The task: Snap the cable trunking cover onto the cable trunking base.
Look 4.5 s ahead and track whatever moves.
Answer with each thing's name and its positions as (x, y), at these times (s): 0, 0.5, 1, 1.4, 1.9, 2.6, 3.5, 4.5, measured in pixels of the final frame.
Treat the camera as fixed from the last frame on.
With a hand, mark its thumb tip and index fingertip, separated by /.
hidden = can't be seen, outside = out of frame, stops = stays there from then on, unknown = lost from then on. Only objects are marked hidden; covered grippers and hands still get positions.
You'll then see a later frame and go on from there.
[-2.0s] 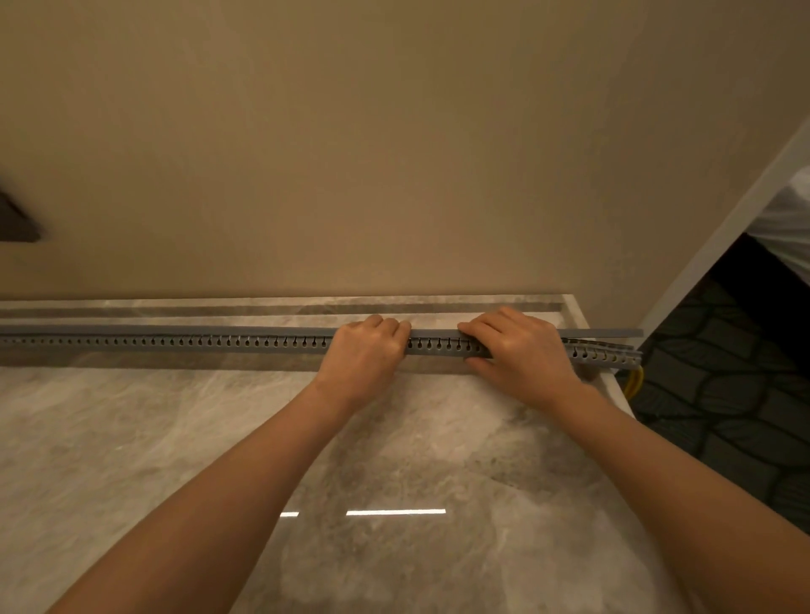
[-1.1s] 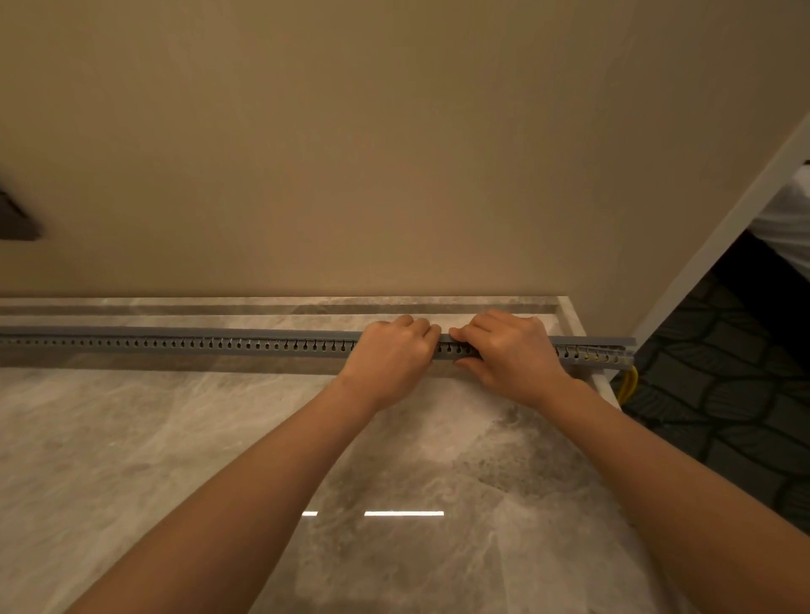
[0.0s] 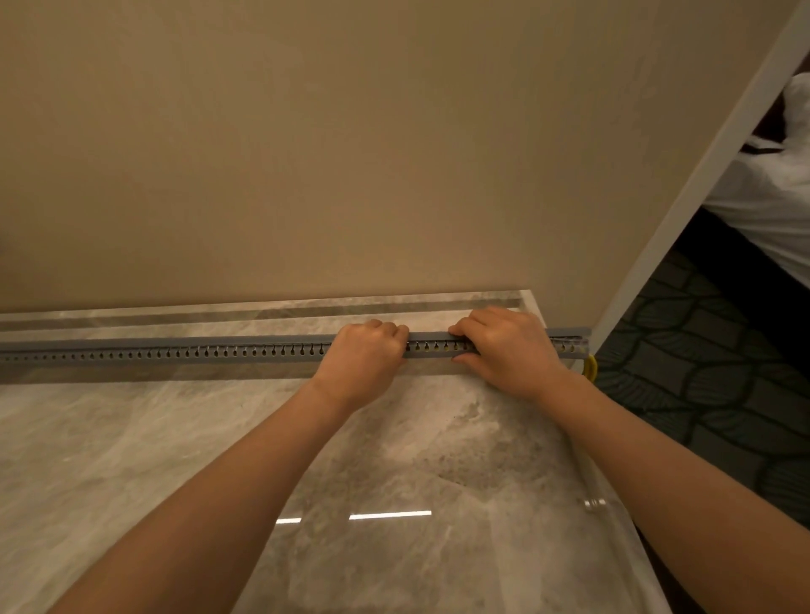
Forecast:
grey cable trunking cover: (297, 339) (304, 340) (326, 344) (335, 342) (341, 342) (374, 342) (390, 341) (388, 345)
grey slotted cable trunking base: (297, 352) (304, 353) (326, 356) (335, 354) (341, 354) (373, 355) (389, 354) (387, 357)
left hand: (379, 373)/(385, 356) (432, 347)/(426, 333) (453, 339)/(446, 328) (448, 340)/(442, 331) (473, 348)/(458, 337) (478, 369)/(484, 350) (521, 338)/(511, 331) (504, 356)/(504, 350)
right hand: (458, 361)/(459, 333) (456, 359)/(459, 333) (478, 359)/(470, 331) (514, 359)/(514, 328) (515, 359)/(514, 330) (560, 360)/(558, 327) (574, 353)/(574, 335) (560, 350)/(578, 340)

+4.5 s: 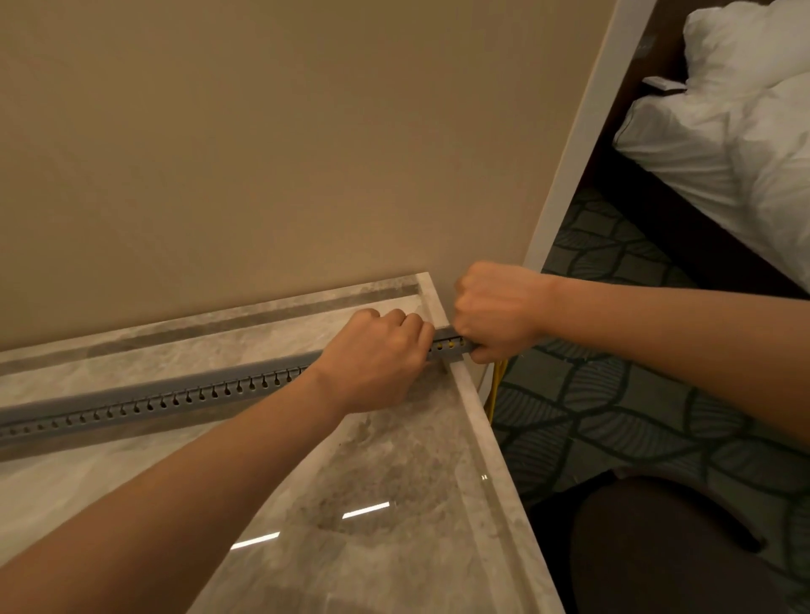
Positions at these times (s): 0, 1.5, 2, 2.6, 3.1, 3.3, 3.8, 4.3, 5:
grey cable trunking cover: (247, 371) (247, 379) (230, 378) (230, 381) (213, 381) (216, 381) (164, 392) (327, 361) (325, 368)
grey slotted cable trunking base: (247, 386) (247, 399) (231, 399) (231, 401) (206, 404) (209, 403) (313, 383) (327, 378) (325, 383)
left hand: (397, 358)/(393, 353) (426, 347)/(412, 346) (433, 281)/(431, 277) (432, 289)/(427, 296) (431, 292)/(395, 375) (425, 297)/(389, 380) (441, 340)/(389, 384) (461, 338)/(427, 371) (468, 351)/(421, 376)
right hand: (458, 341)/(479, 326) (434, 315)/(457, 349) (424, 318)/(434, 313) (426, 318)/(442, 327) (419, 299)/(454, 344) (413, 316)/(441, 365) (455, 335)/(445, 351) (465, 323)/(480, 353) (456, 283)/(470, 354)

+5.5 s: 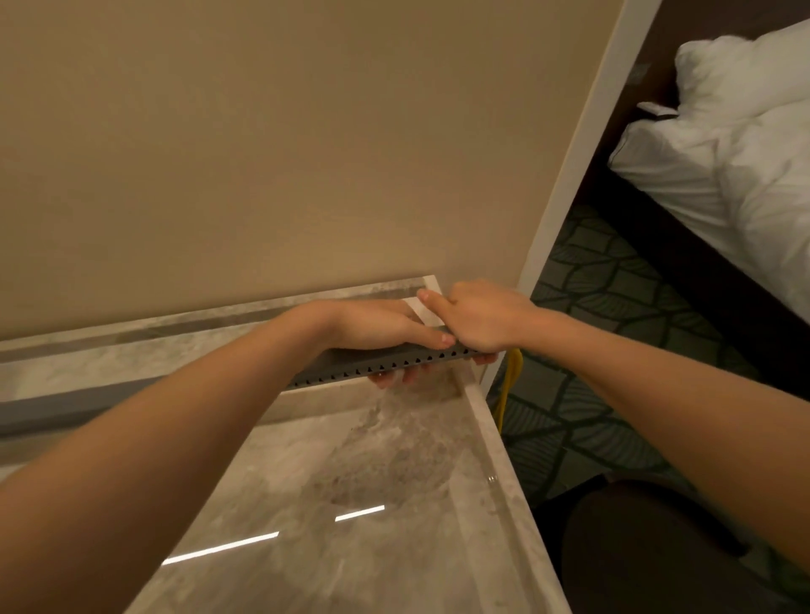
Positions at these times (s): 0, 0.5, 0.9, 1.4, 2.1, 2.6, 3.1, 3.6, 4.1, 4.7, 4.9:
grey cable trunking cover: (329, 360) (155, 381) (228, 384) (223, 378) (228, 381) (255, 378) (271, 385) (285, 389) (291, 389) (228, 393) (240, 392)
grey slotted cable trunking base: (329, 377) (309, 380) (229, 402) (223, 398) (229, 400) (254, 398) (270, 403) (283, 408) (290, 406) (201, 416) (226, 413)
left hand: (457, 340)/(429, 371) (422, 362)/(390, 377) (422, 279)/(418, 365) (428, 284)/(421, 316) (429, 300)/(395, 346) (441, 322)/(400, 360) (452, 334)/(456, 375) (471, 312)/(450, 348) (470, 315)/(448, 360) (405, 331)/(366, 371) (372, 338)/(362, 351)
right hand: (417, 281)/(443, 329) (396, 319)/(419, 337) (394, 341)/(402, 334) (401, 338)/(414, 333) (435, 307)/(456, 357) (459, 349)/(479, 382) (468, 355)/(482, 379) (469, 366)/(491, 388) (475, 364)/(494, 396) (426, 307)/(445, 336) (382, 328)/(412, 360)

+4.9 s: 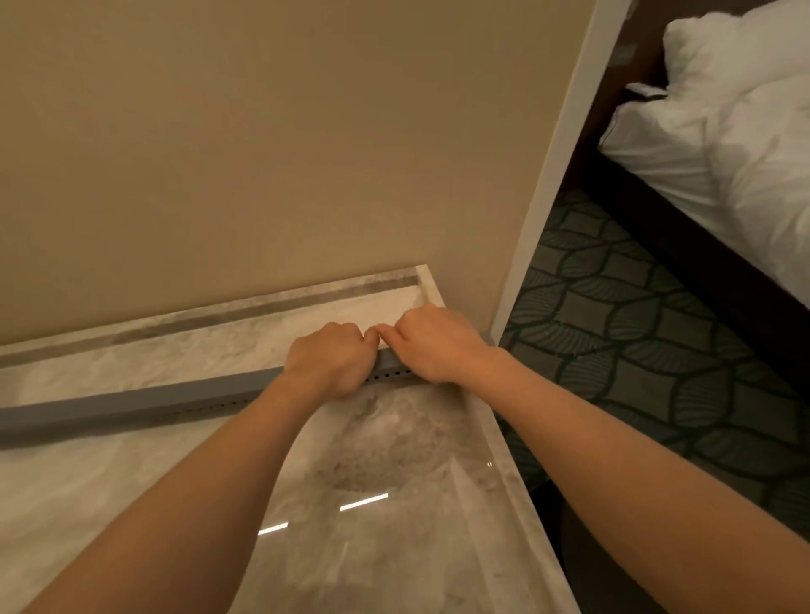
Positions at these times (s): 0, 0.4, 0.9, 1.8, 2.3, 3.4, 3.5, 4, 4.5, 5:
grey cable trunking cover: (240, 385) (229, 385) (248, 375) (195, 307) (136, 322) outside outside outside outside outside
grey slotted cable trunking base: (228, 405) (217, 404) (250, 392) (198, 320) (140, 337) outside outside outside outside outside
pair of yellow cables: (490, 385) (490, 385) (490, 385) (490, 385) (490, 385) (490, 385) (490, 385) outside outside outside
left hand: (368, 328)/(358, 340) (378, 322)/(349, 364) (228, 399)/(236, 356) (150, 340)/(138, 311) (89, 374)/(77, 336) outside outside outside outside outside
right hand: (377, 318)/(407, 347) (383, 316)/(404, 342) (338, 383)/(349, 348) (322, 287)/(333, 264) (230, 300)/(200, 294) outside outside outside outside outside

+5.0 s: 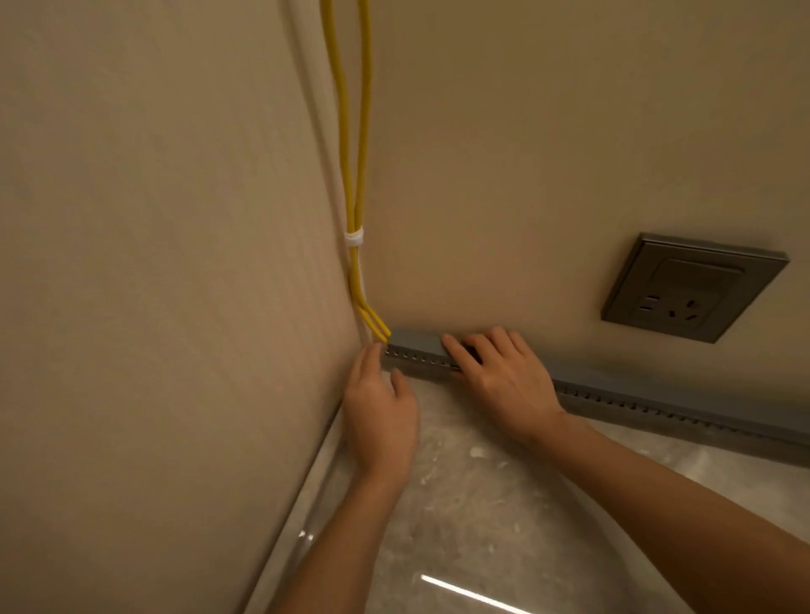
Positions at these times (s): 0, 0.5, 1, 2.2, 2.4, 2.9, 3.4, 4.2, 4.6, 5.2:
grey cable trunking cover: (589, 380) (581, 383) (582, 384) (632, 383) (634, 382) (613, 386) (601, 382) (635, 390) (666, 398) (701, 401)
grey slotted cable trunking base: (589, 399) (581, 400) (582, 402) (633, 402) (645, 404) (611, 402) (609, 400) (657, 412) (693, 421) (732, 426)
left hand: (389, 369)/(382, 344) (411, 365)/(396, 309) (398, 364)/(390, 309) (499, 340)/(477, 358) (542, 375)/(541, 375) (643, 385)/(670, 417) (683, 395)/(724, 433) (718, 395)/(754, 439) outside outside
right hand: (467, 361)/(456, 329) (450, 353)/(433, 326) (442, 357)/(435, 332) (746, 410)/(712, 436) (746, 410)/(723, 439) (736, 410)/(728, 424) (742, 403)/(721, 428) outside outside outside

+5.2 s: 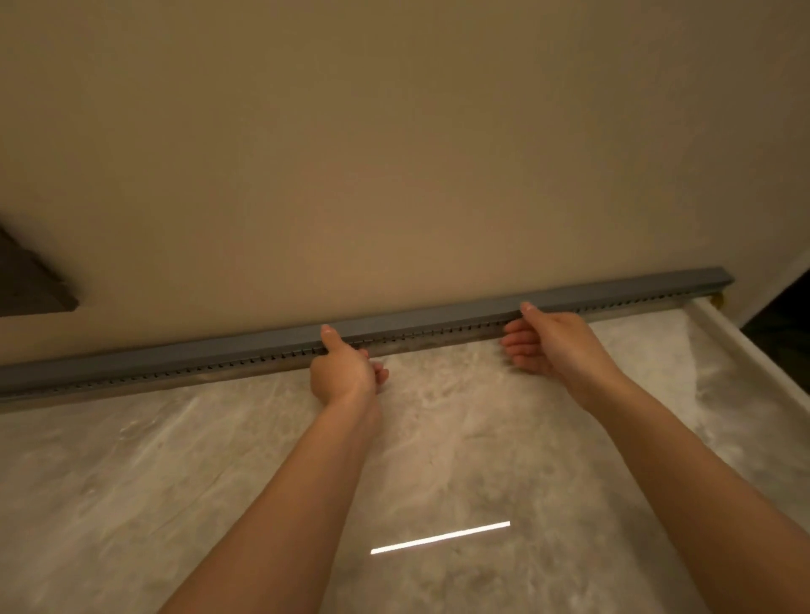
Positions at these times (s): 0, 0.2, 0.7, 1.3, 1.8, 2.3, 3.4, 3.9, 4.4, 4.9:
grey cable trunking cover: (386, 324) (392, 324) (385, 325) (350, 317) (350, 317) (312, 326) (315, 330) (343, 326) stops
grey slotted cable trunking base: (386, 341) (393, 340) (380, 342) (336, 339) (336, 339) (282, 350) (265, 356) (276, 353) stops
left hand: (325, 326)/(359, 348) (351, 324)/(375, 344) (415, 310)/(452, 338) (336, 346)/(363, 386) (2, 437)/(33, 449) outside outside outside outside (147, 350)/(176, 378)
right hand: (520, 301)/(504, 331) (540, 300)/(524, 325) (512, 310)/(496, 331) (385, 340)/(367, 363) (53, 435)/(61, 440) outside outside outside (100, 373)/(89, 378) (167, 361)/(163, 391)

